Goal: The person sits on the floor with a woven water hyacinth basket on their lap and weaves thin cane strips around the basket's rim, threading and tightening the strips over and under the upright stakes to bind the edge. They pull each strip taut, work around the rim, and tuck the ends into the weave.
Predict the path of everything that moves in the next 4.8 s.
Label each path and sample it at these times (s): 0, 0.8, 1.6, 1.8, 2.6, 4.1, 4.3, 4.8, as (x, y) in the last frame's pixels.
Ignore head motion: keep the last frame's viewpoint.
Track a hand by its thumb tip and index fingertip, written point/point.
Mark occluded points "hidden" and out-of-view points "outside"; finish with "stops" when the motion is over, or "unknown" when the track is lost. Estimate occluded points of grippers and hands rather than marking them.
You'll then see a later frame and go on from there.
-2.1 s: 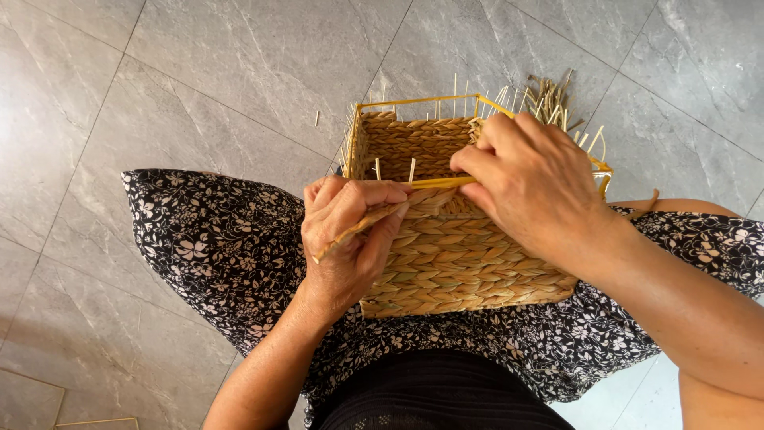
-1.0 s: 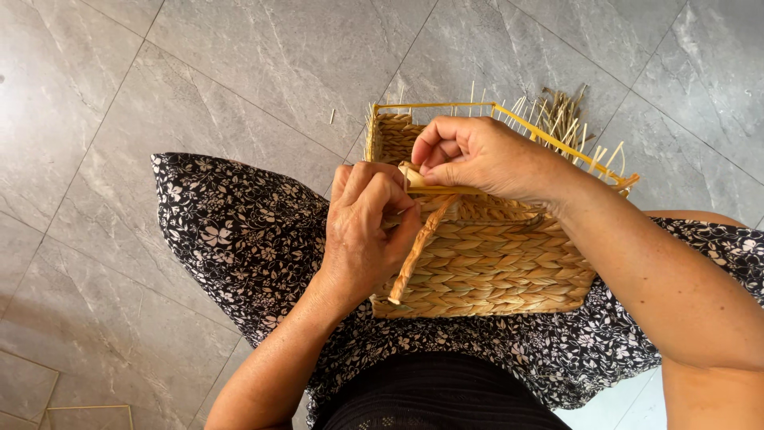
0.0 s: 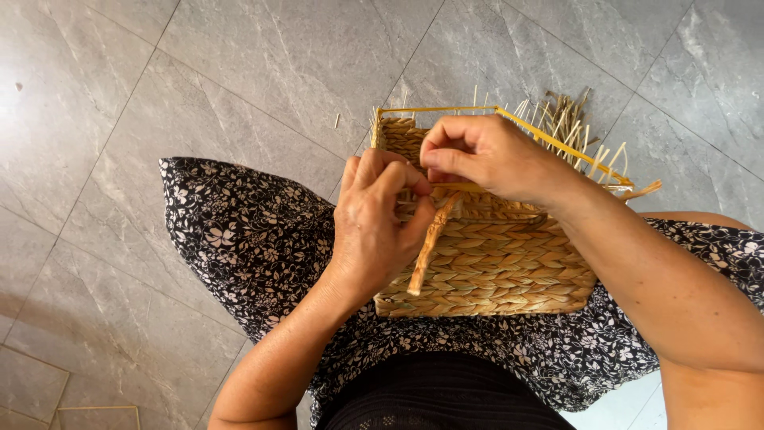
woven water hyacinth basket: (487, 227) (485, 225) (486, 222) (486, 222) (484, 224) (345, 207) (344, 202) (347, 201)
tan water hyacinth weaving strand: (430, 245) (469, 256) (422, 340) (380, 329) (372, 331) hidden hidden hidden
long dried water hyacinth strip: hidden hidden hidden hidden hidden hidden (618, 291) (608, 313)
left hand: (421, 201)/(417, 190) (414, 178)/(409, 150) (400, 230)/(403, 205) (426, 207)/(422, 191) (363, 209)/(355, 209) (283, 140)/(273, 131) (273, 137)/(262, 124) (273, 141)/(260, 118)
right hand: (423, 163)/(423, 166) (475, 199)/(459, 179) (452, 180)/(446, 169) (441, 181)/(439, 173) (435, 177)/(443, 177) (619, 287)/(617, 281) (600, 278)/(608, 287) (625, 290)/(620, 289)

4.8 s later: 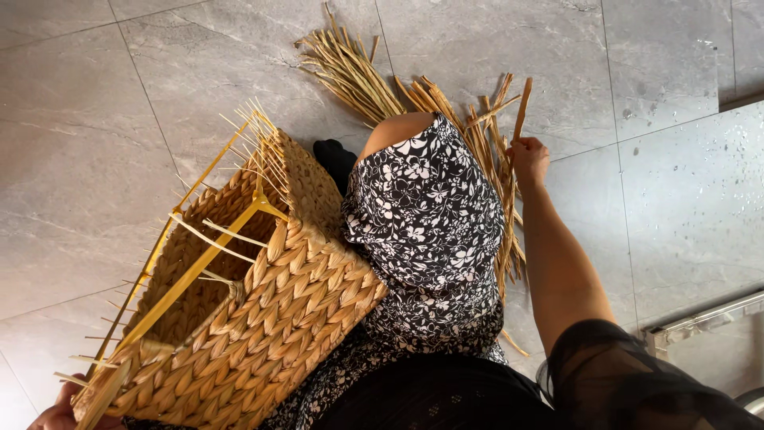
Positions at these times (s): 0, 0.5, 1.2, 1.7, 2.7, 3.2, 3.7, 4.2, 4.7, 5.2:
woven water hyacinth basket: (227, 293) (224, 292) (254, 286) (254, 286) hidden hidden (237, 299) stops
long dried water hyacinth strip: (516, 161) (519, 126) (184, 281) outside hidden hidden hidden outside outside (57, 416)
long pale water hyacinth strip: hidden hidden hidden hidden hidden (480, 135) (509, 75) (133, 299) (126, 275) (111, 293)
left hand: (79, 350)/(42, 351) (63, 352)/(14, 347) (67, 429)/outside outside unknown
right hand: (510, 131)/(508, 132) (510, 103)/(501, 103) (310, 201)/(294, 175) (258, 205)/(225, 195) (517, 108)/(511, 101) (460, 119)/(468, 126) (519, 77)/(515, 68) (280, 286)/(269, 276) (262, 278)/(252, 272) (171, 270)/(123, 217)

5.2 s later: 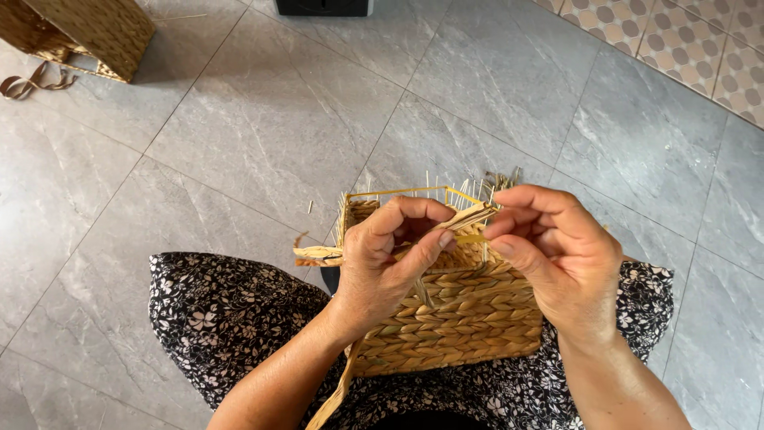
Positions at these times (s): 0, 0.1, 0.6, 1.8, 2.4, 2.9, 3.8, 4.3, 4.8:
tan water hyacinth weaving strand: (339, 389) (339, 389) (339, 389) (339, 389) (339, 389) (339, 389) (206, 314) (260, 183) (212, 235)
long dried water hyacinth strip: (328, 259) (331, 261) (390, 192) hidden (318, 251) (303, 254) hidden hidden hidden
long pale water hyacinth strip: (454, 223) (456, 226) (390, 189) hidden (288, 278) (276, 270) (273, 268) (271, 267) (290, 276)
left hand: (445, 233)/(446, 216) (447, 235)/(450, 216) (280, 226)/(295, 203) (371, 257)/(368, 248) (392, 261)/(383, 254) (395, 274)/(384, 255) (355, 265)/(345, 251) (372, 251)/(368, 240) (368, 285)/(372, 262)
right hand: (495, 238)/(505, 197) (488, 237)/(495, 198) (555, 148)/(560, 150) (404, 287)/(400, 275) (425, 273)/(428, 268) (403, 255)/(408, 250) (381, 280)/(374, 257) (397, 251)/(398, 242) (388, 256)/(380, 246)

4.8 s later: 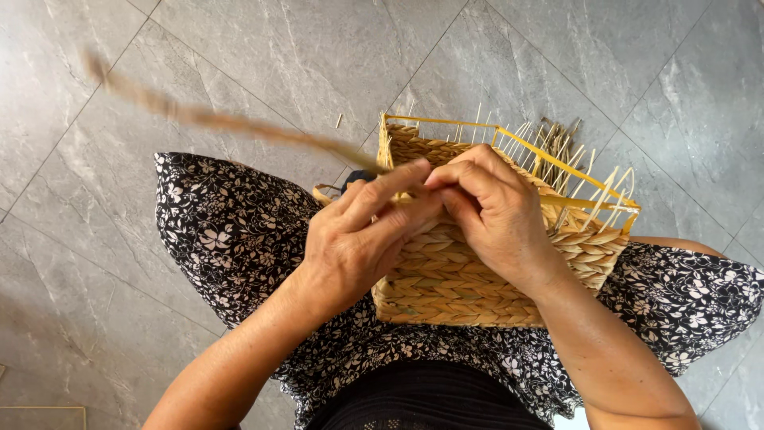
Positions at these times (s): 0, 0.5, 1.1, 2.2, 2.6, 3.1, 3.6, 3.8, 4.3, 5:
tan water hyacinth weaving strand: (245, 125) (279, 183) (281, 193) (382, 225) (375, 279) stops
long dried water hyacinth strip: hidden (395, 216) (414, 210) (346, 146) (369, 138) (367, 146) (355, 93) (377, 112) (354, 158) (361, 142)
long pale water hyacinth strip: (325, 193) (395, 226) (414, 216) (348, 178) (366, 144) (362, 160) (333, 148) (348, 150) (353, 170) (347, 170)
left hand: (418, 221)/(429, 196) (390, 221)/(378, 192) (404, 217)/(396, 197) (409, 233)/(396, 225) (406, 191)/(393, 182) (395, 192)/(401, 190) (402, 184)/(409, 179) (403, 179)/(408, 176) (396, 179)/(399, 177) (391, 170)/(402, 167)
right hand: (441, 191)/(436, 178) (441, 183)/(450, 178) (427, 223)/(418, 181) (423, 191)/(427, 177) (423, 189)/(434, 168) (438, 205)/(421, 184) (438, 200)/(426, 177) (444, 196)/(426, 188) (414, 192)/(415, 178) (417, 199)/(418, 176)

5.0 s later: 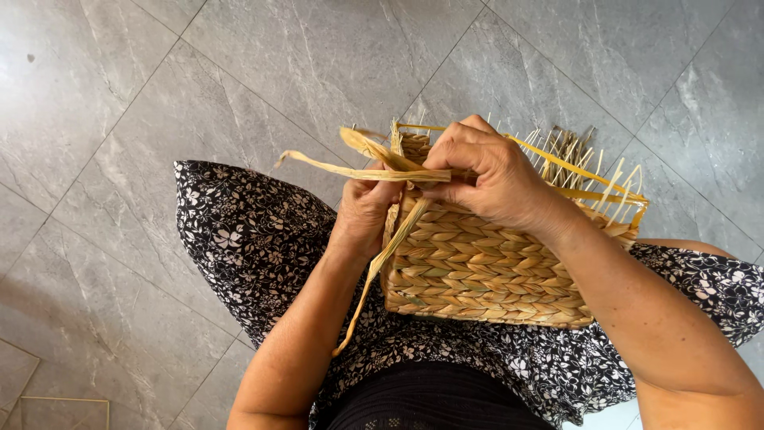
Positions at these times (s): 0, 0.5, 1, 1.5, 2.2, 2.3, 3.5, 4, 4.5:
long dried water hyacinth strip: (370, 146) (367, 154) (444, 109) (450, 110) (423, 97) (448, 90) (298, 150) (277, 163) (318, 158)
long pale water hyacinth strip: (358, 173) (362, 184) (389, 143) (390, 146) (285, 194) (367, 204) (297, 173) (279, 166) (343, 169)
left hand: (400, 175)/(411, 172) (400, 180)/(406, 180) (393, 184)/(392, 181) (398, 195)/(389, 189) (375, 169)/(378, 174) (364, 166)/(373, 169) (257, 143)/(261, 138) (158, 130)/(164, 117) (146, 185)/(129, 149)
right hand: (423, 200)/(424, 178) (430, 207)/(431, 189) (470, 173)/(440, 151) (472, 179)/(441, 160) (474, 170)/(446, 143) (478, 166)/(452, 136) (480, 160)/(455, 138) (475, 155)/(453, 139) (483, 172)/(479, 141)

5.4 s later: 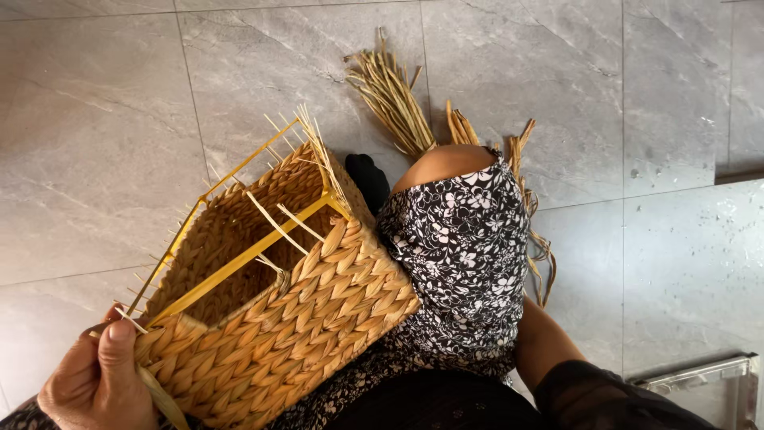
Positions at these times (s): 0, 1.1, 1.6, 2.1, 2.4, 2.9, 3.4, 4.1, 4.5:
woven water hyacinth basket: (269, 293) (264, 295) (260, 292) (254, 295) (256, 292) (255, 289) (255, 287) (267, 288) (265, 281)
metal scissors: hidden hidden hidden (353, 165) (284, 208) (289, 208) (239, 149) hidden hidden
left hand: (117, 329)/(132, 331) (121, 296)/(145, 269) (53, 328)/(62, 308) (171, 299)/(152, 311) (180, 300)/(162, 315) (184, 301)/(166, 317) (181, 303)/(160, 294) (185, 323)/(184, 310) (202, 315)/(190, 303)
right hand: (507, 136)/(515, 133) (437, 216)/(433, 198) (562, 148)/(556, 113) (409, 218)/(354, 152) (328, 267)/(283, 194) (327, 251)/(299, 199) (259, 188)/(224, 145) (378, 88)/(387, 78) (303, 95)/(288, 62)

